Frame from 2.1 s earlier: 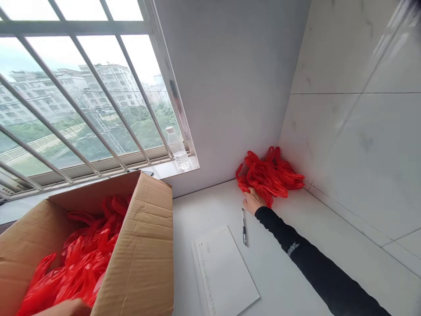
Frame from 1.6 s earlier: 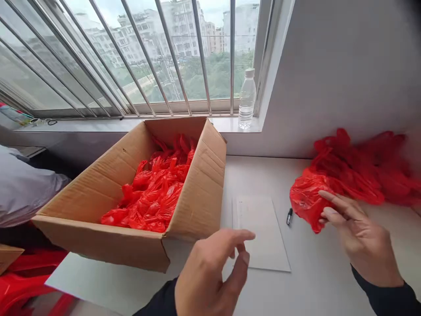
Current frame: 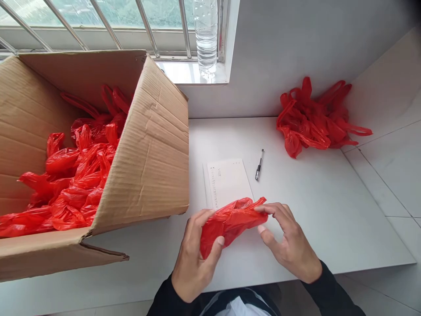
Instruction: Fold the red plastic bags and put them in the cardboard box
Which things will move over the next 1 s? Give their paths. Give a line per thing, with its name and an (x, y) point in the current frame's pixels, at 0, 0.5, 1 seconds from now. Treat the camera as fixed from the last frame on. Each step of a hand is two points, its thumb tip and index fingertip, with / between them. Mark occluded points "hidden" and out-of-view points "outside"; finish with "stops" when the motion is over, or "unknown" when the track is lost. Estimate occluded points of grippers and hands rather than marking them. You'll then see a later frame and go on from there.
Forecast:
red plastic bag: (230, 222) (235, 227) (236, 230)
left hand: (216, 233)/(214, 214) (214, 234)/(217, 232) (211, 242)/(212, 232)
right hand: (260, 225)/(256, 213) (263, 225)/(262, 223) (269, 223)/(267, 219)

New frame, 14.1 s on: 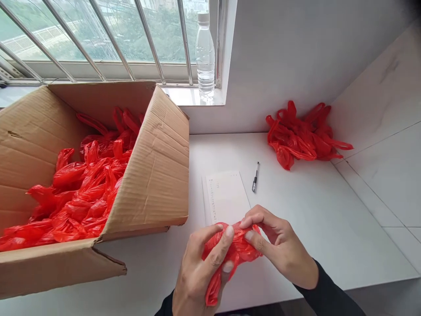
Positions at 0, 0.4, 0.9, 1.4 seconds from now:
left hand: (224, 262)/(231, 233) (214, 285)/(217, 243) (230, 256)/(233, 232) (226, 261)/(227, 232)
right hand: (249, 233)/(243, 231) (266, 225)/(256, 221) (241, 246)/(234, 227) (247, 239)/(238, 222)

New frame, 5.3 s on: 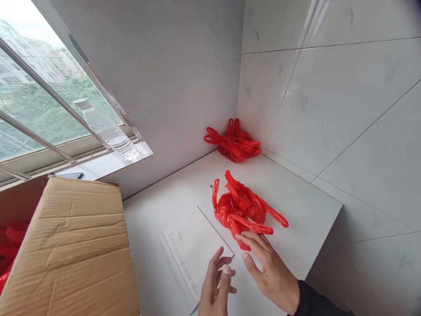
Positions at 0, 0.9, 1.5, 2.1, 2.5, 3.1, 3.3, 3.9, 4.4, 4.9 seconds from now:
red plastic bag with candy: (232, 215) (230, 261) (217, 311) (218, 313) outside outside outside outside outside outside
left hand: (225, 263)/(224, 250) (224, 279)/(228, 272) outside/(204, 314) outside/(211, 314) outside outside outside outside outside outside
right hand: (247, 254)/(236, 238) (251, 197)/(249, 188) (238, 261)/(237, 269) (237, 274)/(238, 277) (228, 279)/(233, 282) (257, 286)/(256, 281) outside outside/(220, 288) (234, 290)/(228, 297) (231, 281)/(226, 285)

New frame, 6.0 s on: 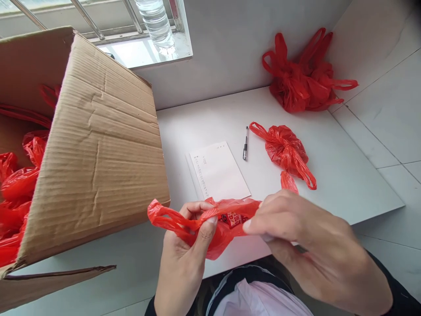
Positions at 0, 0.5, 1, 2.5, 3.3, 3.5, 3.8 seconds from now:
red plastic bag with candy: (227, 223) (235, 226) (222, 232) (214, 225) stops
left hand: (212, 217)/(211, 213) (204, 212)/(203, 205) (209, 213)/(210, 212) (200, 214)/(204, 217) (196, 215)/(200, 206) (198, 215)/(202, 205) (194, 215)/(198, 213)
right hand: (262, 229)/(245, 230) (292, 233)/(253, 205) (236, 213)/(231, 216) (223, 216)/(221, 221) (222, 219)/(219, 222) (221, 215)/(217, 214) (232, 216)/(226, 217)

